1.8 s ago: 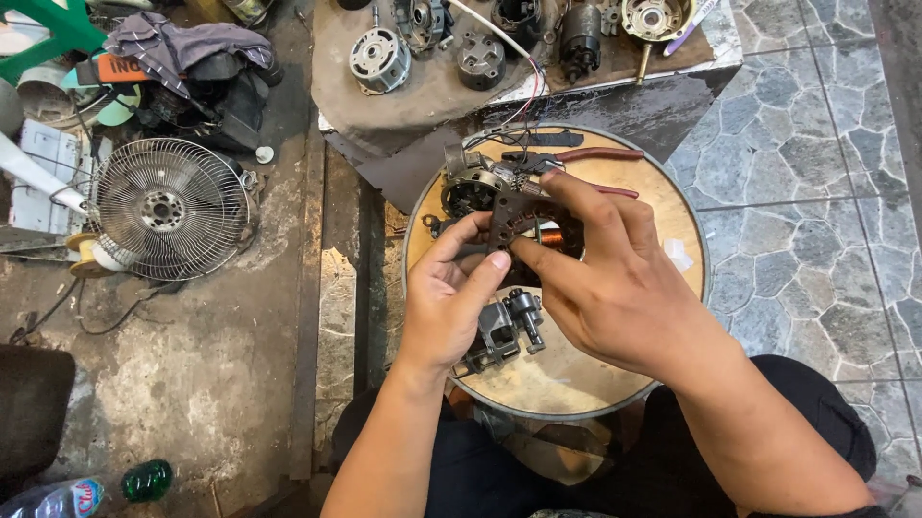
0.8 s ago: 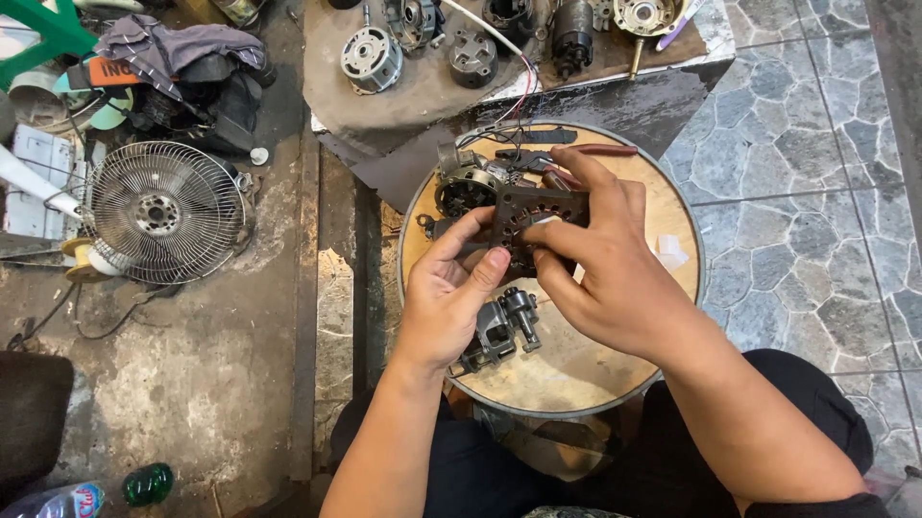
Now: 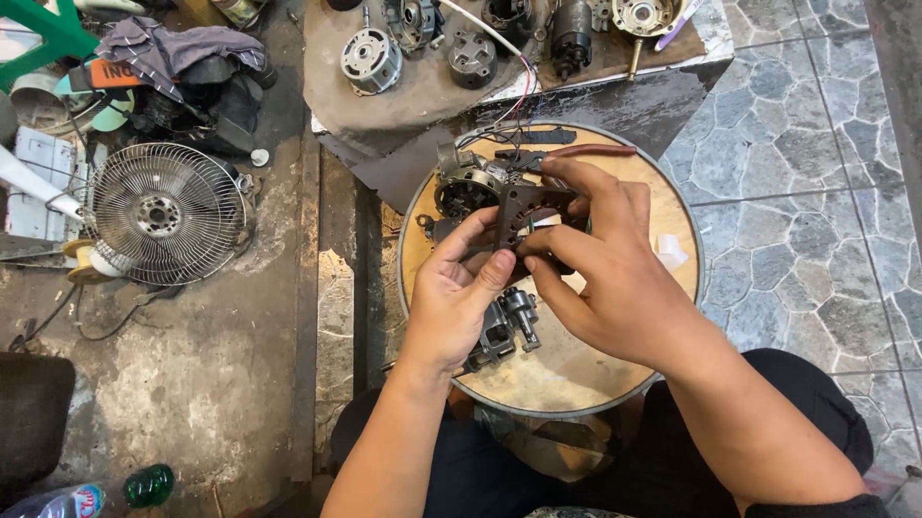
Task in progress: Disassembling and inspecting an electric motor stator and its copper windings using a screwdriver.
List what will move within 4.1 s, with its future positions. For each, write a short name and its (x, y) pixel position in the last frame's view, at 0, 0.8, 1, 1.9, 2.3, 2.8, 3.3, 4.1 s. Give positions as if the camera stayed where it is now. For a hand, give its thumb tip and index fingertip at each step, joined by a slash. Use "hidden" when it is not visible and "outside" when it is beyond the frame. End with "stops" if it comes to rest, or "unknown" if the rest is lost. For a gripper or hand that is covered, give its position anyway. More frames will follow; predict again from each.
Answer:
dark square motor stator core: (543, 230) (552, 238) (554, 247) (542, 246) (529, 239) stops
left hand: (509, 259)/(500, 213) (522, 269)/(516, 220) (528, 277)/(515, 216) (516, 261)/(505, 220) (499, 253)/(487, 211) stops
right hand: (530, 258)/(528, 255) (538, 232)/(547, 220) (534, 240)/(545, 232) (530, 246)/(536, 241) (546, 241)/(527, 240) (545, 247)/(514, 233) (536, 250)/(511, 239) (537, 241)/(525, 229)

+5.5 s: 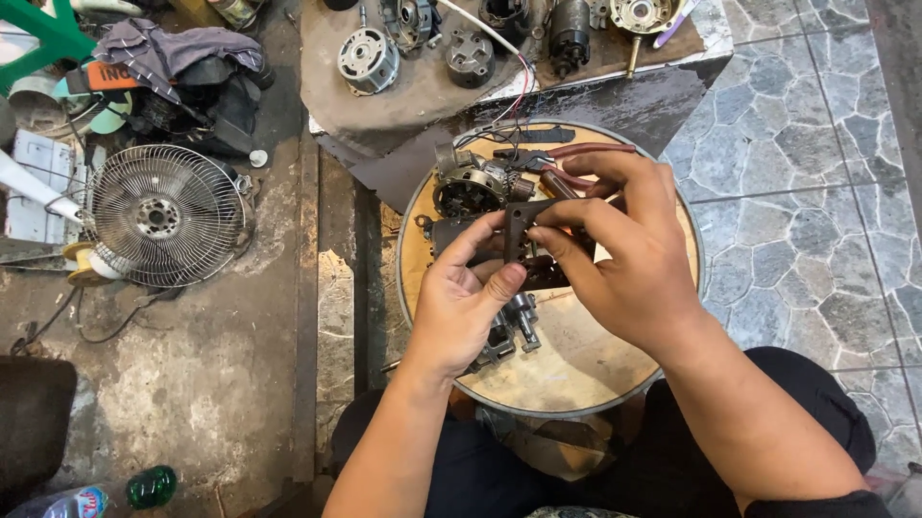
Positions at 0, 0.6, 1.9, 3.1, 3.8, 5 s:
dark square motor stator core: (547, 243) (553, 258) (539, 251) (532, 233) (532, 238) (529, 230)
left hand: (521, 270)/(506, 215) (534, 284)/(517, 226) (520, 271)/(507, 226) (507, 265)/(490, 219) (507, 270)/(490, 221) (496, 261)/(488, 211)
right hand: (535, 222)/(550, 215) (532, 248)/(546, 237) (536, 246)/(542, 236) (527, 253)/(539, 244) (547, 250)/(522, 251) (547, 258)/(523, 253)

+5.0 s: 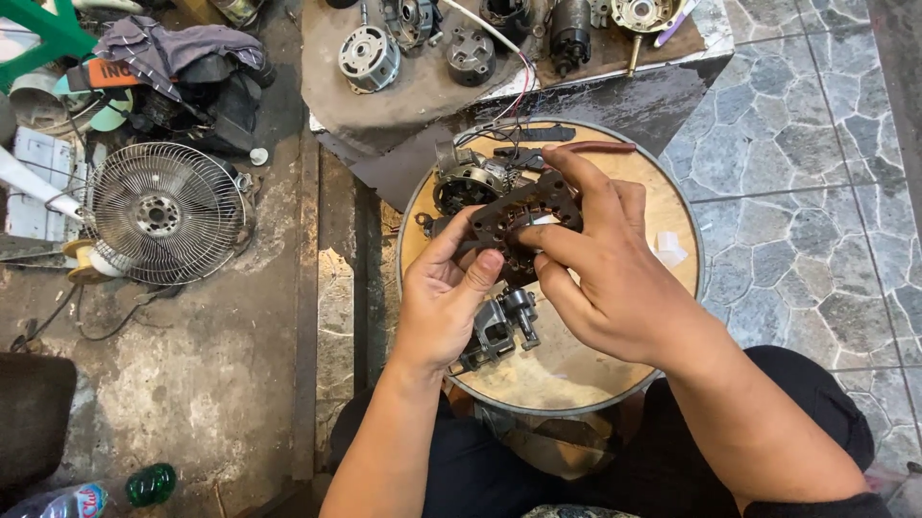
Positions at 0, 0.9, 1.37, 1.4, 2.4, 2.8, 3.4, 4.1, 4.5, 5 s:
dark square motor stator core: (529, 227) (531, 227) (534, 229) (534, 229) (538, 234) (537, 235) (547, 249) (533, 226) (515, 206) (526, 212)
left hand: (496, 258)/(489, 209) (503, 254)/(489, 206) (508, 256)/(494, 209) (508, 257)/(494, 209) (511, 261)/(505, 216) (509, 262)/(501, 219) (518, 275)/(512, 228) (508, 259)/(498, 217) (485, 243)/(460, 202) (500, 250)/(482, 207)
right hand: (546, 256)/(523, 250) (537, 257)/(534, 249) (525, 265)/(525, 259) (526, 263)/(526, 257) (536, 242)/(533, 231) (539, 238)/(539, 227) (532, 243)/(540, 235) (534, 249)/(549, 232) (535, 264)/(536, 245) (531, 267)/(523, 247)

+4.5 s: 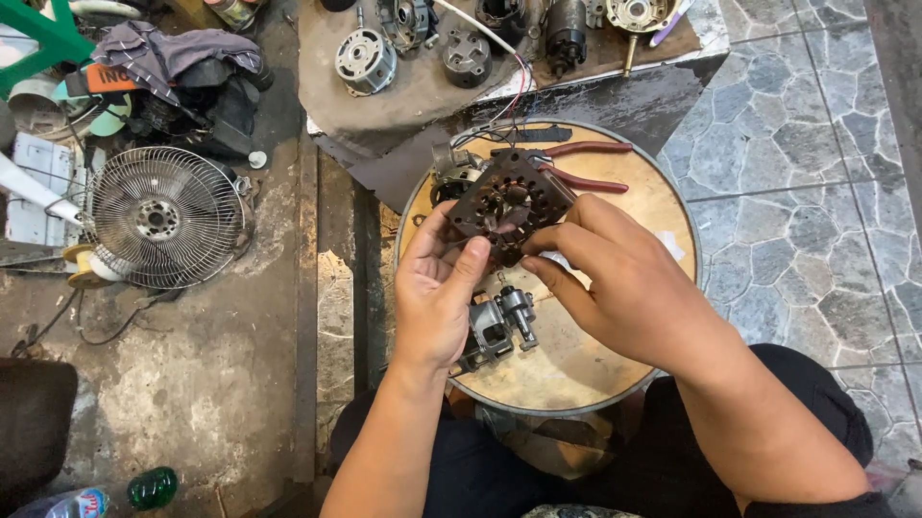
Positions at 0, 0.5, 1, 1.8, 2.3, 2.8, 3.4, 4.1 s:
dark square motor stator core: (511, 207) (522, 214) (512, 205) (530, 226) (537, 233) (542, 237) (547, 242) (545, 259)
left hand: (481, 245)/(456, 204) (497, 251)/(479, 208) (480, 245)/(469, 203) (502, 255)/(493, 211) (510, 260)/(500, 215) (514, 266)/(505, 218) (519, 274)/(514, 224) (524, 280)/(514, 239)
right hand: (531, 265)/(532, 247) (527, 268)/(519, 248) (517, 276)/(509, 262) (535, 259)/(530, 238) (532, 245)/(540, 228) (530, 243)/(539, 227) (530, 238)/(545, 230) (534, 254)/(537, 247)

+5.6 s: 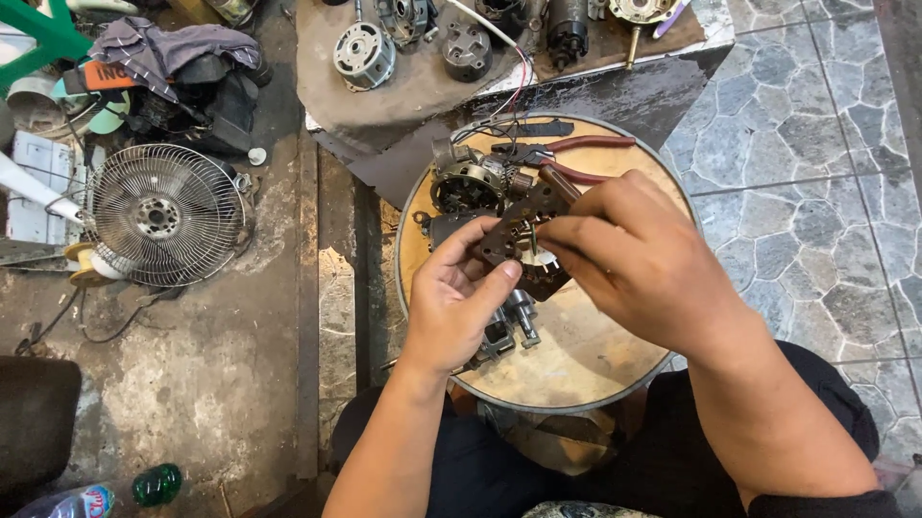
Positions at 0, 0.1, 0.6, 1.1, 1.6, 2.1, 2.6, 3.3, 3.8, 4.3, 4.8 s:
right hand: (546, 240)/(547, 227) (550, 244)/(539, 235) (543, 252)/(526, 245) (543, 251)/(520, 240) (536, 264)/(514, 240) (540, 258)/(521, 246) (542, 258)/(525, 253) (540, 250)/(538, 247) (530, 265)/(530, 262) (524, 245)/(538, 234) (549, 240)/(532, 228)

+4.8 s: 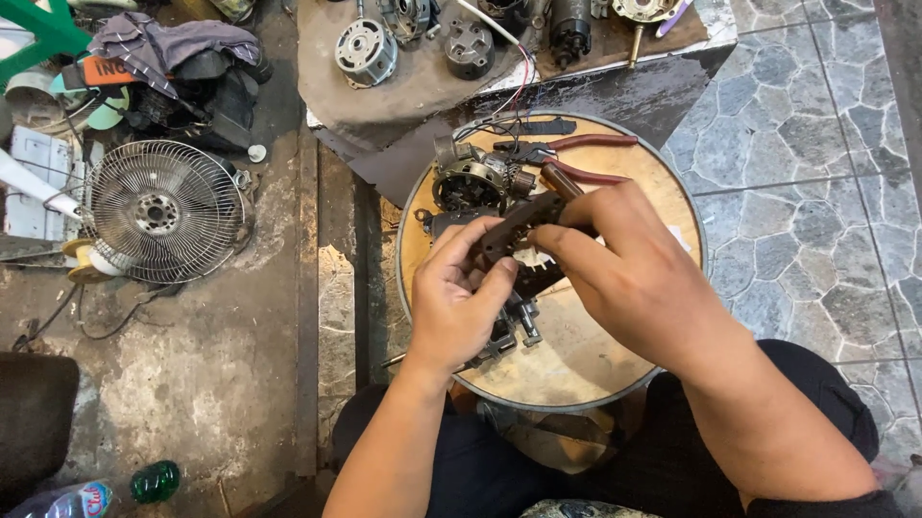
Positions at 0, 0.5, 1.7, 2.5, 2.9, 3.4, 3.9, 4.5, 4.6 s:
dark square motor stator core: (533, 243) (538, 244) (512, 237) (516, 235) (512, 234) (516, 230) stops
left hand: (510, 261)/(507, 223) (523, 269)/(512, 223) (487, 252)/(482, 217) (483, 252)/(476, 215) (483, 253)/(476, 215) (485, 253)/(484, 207) (486, 255)/(485, 207) stops
right hand: (555, 238)/(538, 225) (536, 247)/(531, 231) (540, 251)/(515, 243) (528, 261)/(503, 241) (513, 270)/(497, 239) (517, 274)/(505, 240) (522, 268)/(512, 232) (519, 273)/(518, 254) (521, 273)/(517, 255)

